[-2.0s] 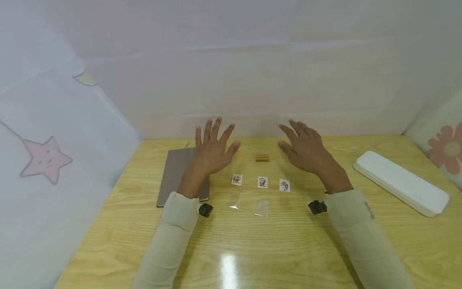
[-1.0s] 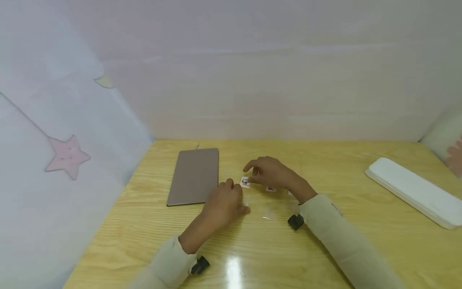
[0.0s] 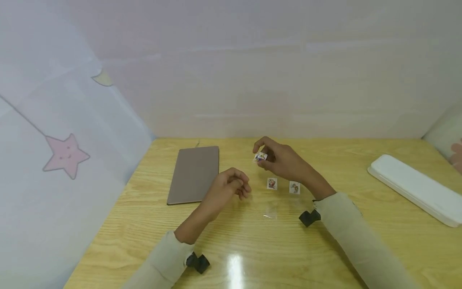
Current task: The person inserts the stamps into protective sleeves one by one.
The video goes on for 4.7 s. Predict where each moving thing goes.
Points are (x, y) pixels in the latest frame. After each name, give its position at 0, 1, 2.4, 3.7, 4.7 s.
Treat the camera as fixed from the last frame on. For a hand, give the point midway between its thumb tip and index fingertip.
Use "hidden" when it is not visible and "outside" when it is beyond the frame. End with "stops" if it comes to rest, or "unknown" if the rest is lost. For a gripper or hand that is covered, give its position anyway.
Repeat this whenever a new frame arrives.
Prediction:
white postage stamp with purple picture: (261, 157) (256, 157) (251, 167) (242, 172) hidden
left hand: (241, 181) (244, 173) (242, 171) (243, 174) (268, 213)
right hand: (250, 159) (253, 156) (247, 163) (243, 169) (266, 181)

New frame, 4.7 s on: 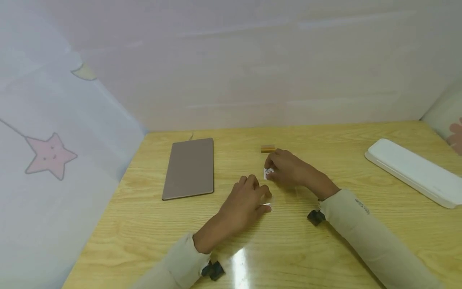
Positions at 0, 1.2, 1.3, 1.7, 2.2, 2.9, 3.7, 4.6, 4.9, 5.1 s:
white postage stamp with red picture: (269, 173) (267, 162) (269, 158) (267, 155) (257, 150) (253, 151) (249, 158) (244, 159) (243, 161) (244, 165)
clear plastic stamp sleeve: (268, 201) (251, 179) (253, 177) hidden hidden hidden (240, 164) (242, 162) (242, 163) (244, 165)
left hand: (264, 205) (253, 178) (252, 176) (246, 171) (236, 164) (237, 164) (232, 161) (237, 163) stops
right hand: (261, 172) (258, 163) (259, 162) (258, 153) (252, 149) (248, 150) (243, 157) (242, 159) stops

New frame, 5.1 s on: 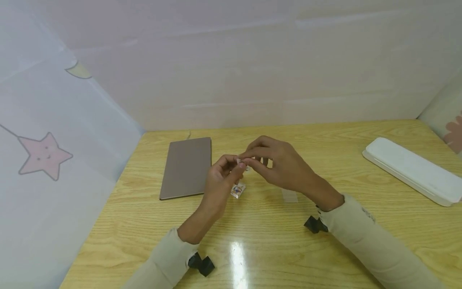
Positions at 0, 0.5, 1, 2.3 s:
white postage stamp with red picture: (243, 164) (260, 188) hidden hidden
white postage stamp with brown picture: (289, 177) (289, 177) (289, 175) (289, 148)
clear plastic stamp sleeve: (243, 165) (260, 189) hidden hidden
clear plastic stamp sleeve: (289, 196) (289, 196) (289, 196) (279, 167)
left hand: (238, 165) (251, 184) (269, 195) (273, 165)
right hand: (240, 161) (281, 171) (281, 174) (281, 152)

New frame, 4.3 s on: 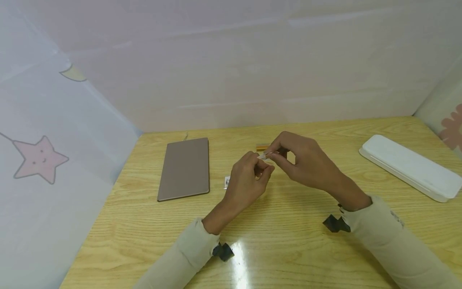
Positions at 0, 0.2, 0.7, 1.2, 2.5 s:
white postage stamp with brown picture: (265, 155) (265, 155) (268, 157) (271, 159) (271, 162)

